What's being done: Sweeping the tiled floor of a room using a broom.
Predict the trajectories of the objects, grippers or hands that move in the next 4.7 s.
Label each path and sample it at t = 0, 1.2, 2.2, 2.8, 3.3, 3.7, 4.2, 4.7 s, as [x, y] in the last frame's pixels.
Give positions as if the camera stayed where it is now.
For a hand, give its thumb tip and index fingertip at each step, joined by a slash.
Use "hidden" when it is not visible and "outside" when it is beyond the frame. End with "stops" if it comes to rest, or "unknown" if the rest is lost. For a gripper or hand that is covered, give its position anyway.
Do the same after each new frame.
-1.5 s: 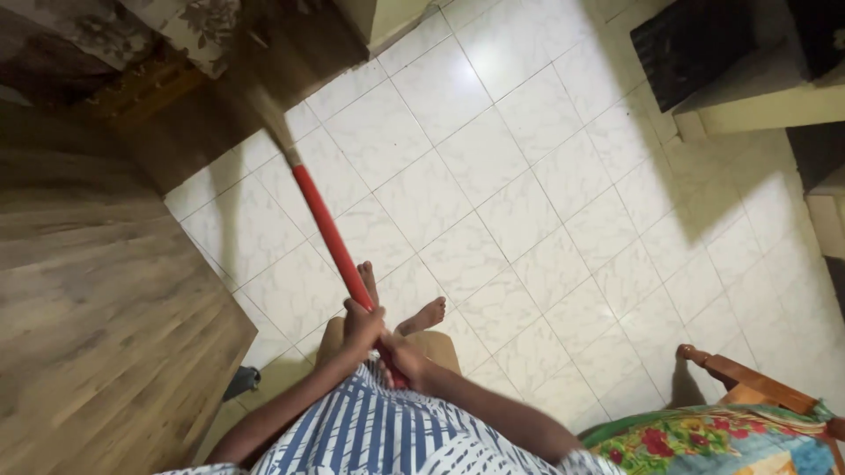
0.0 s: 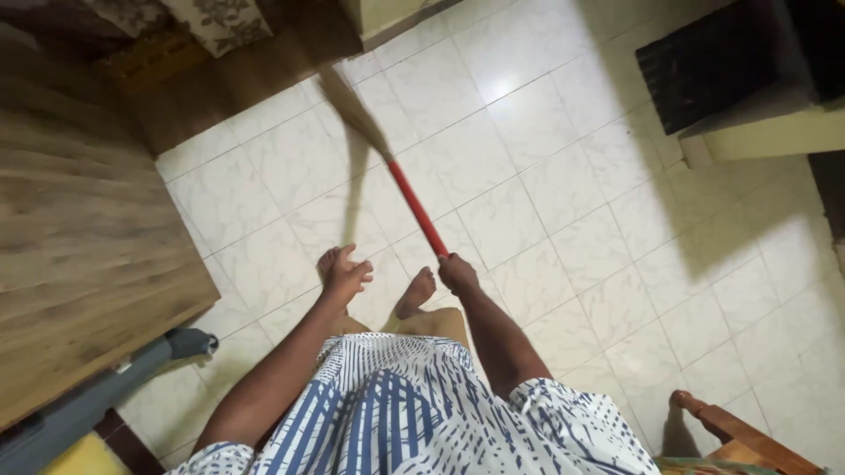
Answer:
grass broom with red handle: [400, 181] [390, 138] [498, 133] [417, 279] [551, 184] [505, 255] [581, 191] [582, 287]
left hand: [369, 263]/[355, 247] [302, 283]/[297, 274] [508, 288]/[494, 279] [483, 320]/[485, 321] [609, 246]/[614, 254] [573, 299]/[574, 300] [639, 249]/[639, 256] [655, 295]/[652, 289]
right hand: [441, 255]/[447, 262] [419, 228]/[429, 236] [545, 216]/[554, 221] [493, 341]/[486, 345] [623, 253]/[618, 276] [603, 310]/[589, 317] [673, 265]/[655, 276] [685, 318]/[677, 326]

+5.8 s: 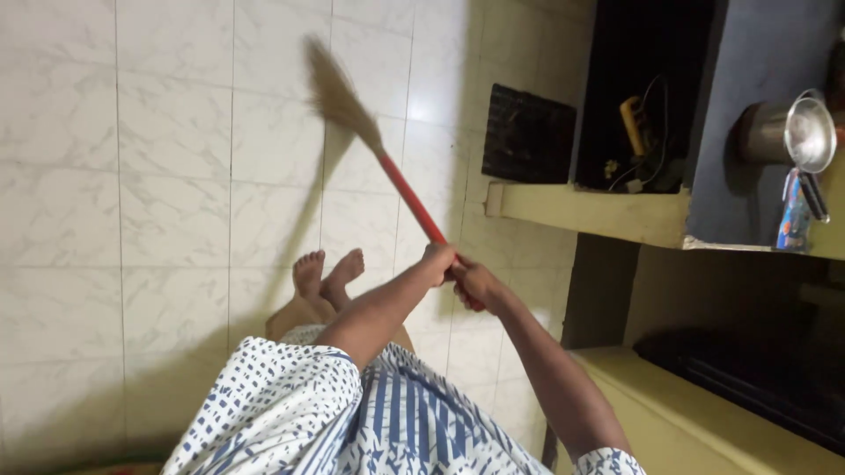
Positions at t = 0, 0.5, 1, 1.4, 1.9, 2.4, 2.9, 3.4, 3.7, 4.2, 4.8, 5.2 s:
grass broom with red handle: [392, 172] [292, 263] [477, 158] [403, 264] [501, 151] [473, 154] [397, 239] [357, 85] [405, 176] [419, 106] [412, 159] [460, 39]
left hand: [458, 249]/[456, 253] [394, 308]/[395, 313] [528, 232]/[526, 238] [483, 301]/[486, 305] [553, 227]/[549, 233] [450, 231]/[438, 229] [321, 257]/[323, 252] [283, 124]/[288, 120] [311, 205]/[323, 197] [382, 155]/[383, 150] [377, 192]/[372, 192] [422, 103]/[415, 90]
right hand: [452, 258]/[442, 266] [399, 330]/[392, 322] [535, 246]/[526, 245] [500, 321]/[488, 312] [569, 244]/[555, 244] [501, 260]/[479, 255] [362, 240]/[357, 240] [320, 92]/[310, 97] [362, 186]/[354, 186] [387, 118]/[377, 122] [368, 172]/[361, 177] [420, 68]/[412, 77]

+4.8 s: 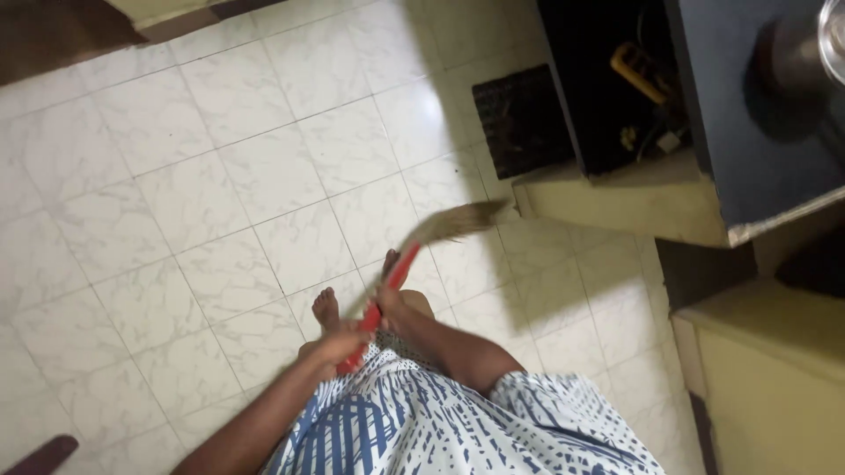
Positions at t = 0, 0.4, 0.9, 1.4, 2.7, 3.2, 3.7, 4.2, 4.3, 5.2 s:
grass broom with red handle: [404, 264] [382, 170] [318, 186] [338, 150] [183, 318] [252, 333] [418, 205] [277, 336] [293, 294] [172, 318]
left hand: [372, 335]/[370, 331] [357, 281]/[354, 255] [309, 268]/[312, 266] [327, 314]/[304, 279] [278, 321]/[292, 322] [351, 332]/[348, 334] [482, 250]/[466, 242] [353, 300]/[354, 307] [372, 290]/[370, 294] [274, 315]/[253, 319]
right hand: [375, 282]/[372, 289] [366, 200]/[362, 212] [307, 208]/[303, 224] [332, 192]/[336, 198] [261, 386]/[259, 339] [353, 370]/[361, 376] [484, 289]/[479, 299] [367, 341]/[380, 358] [381, 325]/[382, 341] [278, 329]/[296, 350]

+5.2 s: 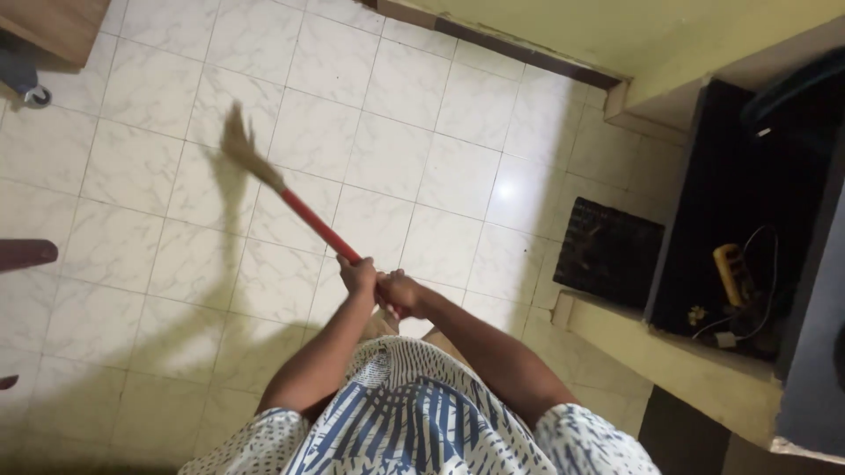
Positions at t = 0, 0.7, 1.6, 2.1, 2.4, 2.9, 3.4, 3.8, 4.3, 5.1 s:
grass broom with red handle: [301, 210] [462, 185] [334, 107] [360, 97] [282, 127] [525, 148] [416, 162] [516, 222] [561, 183] [635, 194]
left hand: [368, 262]/[343, 254] [477, 268]/[465, 244] [371, 190]/[350, 167] [388, 206]/[365, 182] [341, 195]/[310, 182] [513, 222]/[507, 191] [465, 253]/[427, 228] [528, 303]/[511, 270] [555, 279]/[539, 238] [595, 246]/[598, 217]
right hand: [376, 275]/[379, 300] [470, 284]/[450, 299] [372, 190]/[357, 204] [375, 220]/[362, 234] [333, 209]/[331, 224] [507, 228]/[491, 238] [462, 271]/[457, 284] [531, 312]/[508, 326] [543, 290]/[520, 303] [589, 244]/[568, 251]

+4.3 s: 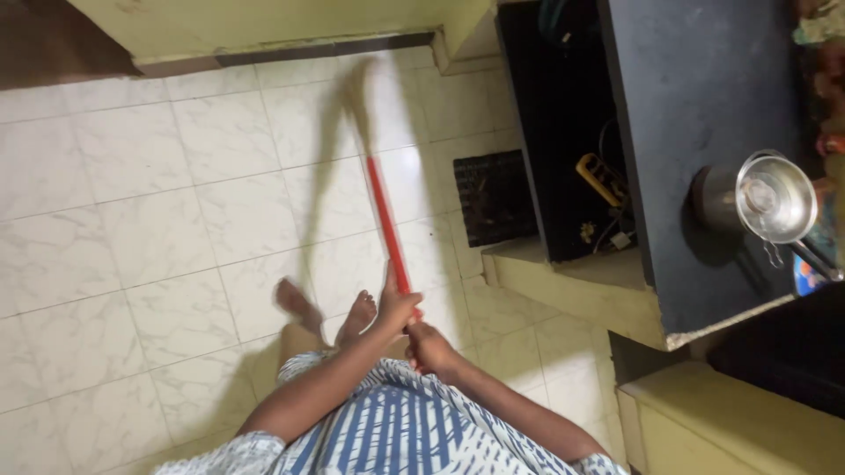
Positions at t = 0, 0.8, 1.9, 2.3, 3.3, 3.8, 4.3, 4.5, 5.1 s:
grass broom with red handle: [382, 201] [461, 170] [333, 209] [418, 224] [289, 310] [182, 330] [89, 469] [197, 385] outside
left hand: [419, 298]/[390, 261] [450, 238]/[444, 204] [399, 313]/[387, 297] [444, 303]/[421, 279] [369, 352]/[345, 335] [289, 399]/[253, 374] [201, 461]/[196, 451] [248, 458]/[229, 419] outside
right hand: [412, 317]/[401, 336] [438, 246]/[422, 261] [393, 337]/[390, 342] [446, 317]/[437, 335] [370, 384]/[362, 393] [273, 443]/[275, 466] outside outside outside

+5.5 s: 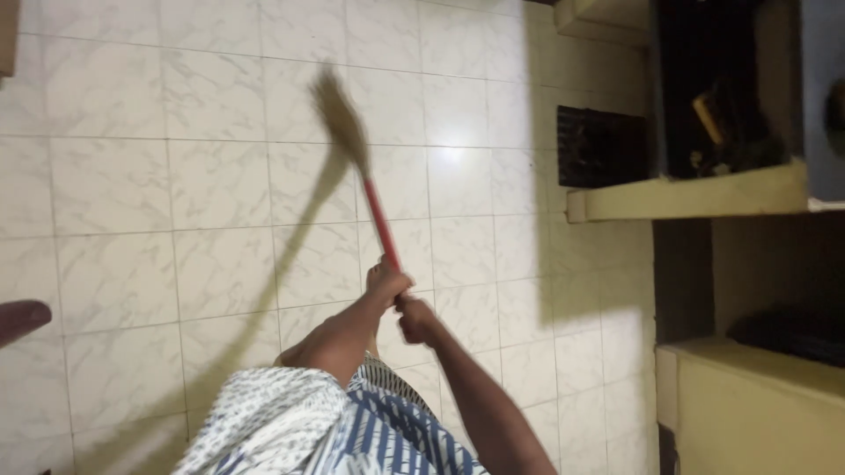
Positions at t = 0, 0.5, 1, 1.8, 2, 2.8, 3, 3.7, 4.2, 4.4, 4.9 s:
grass broom with red handle: [372, 201] [192, 253] [206, 222] outside [24, 300] outside outside outside outside outside outside
left hand: [408, 280]/[392, 262] [286, 328]/[260, 307] [262, 313]/[240, 288] [19, 388]/outside [99, 382]/[81, 352] outside outside outside outside outside outside
right hand: [399, 298]/[392, 309] [292, 375]/[286, 376] [227, 339]/[220, 360] outside [60, 410]/[21, 438] outside outside outside outside outside outside

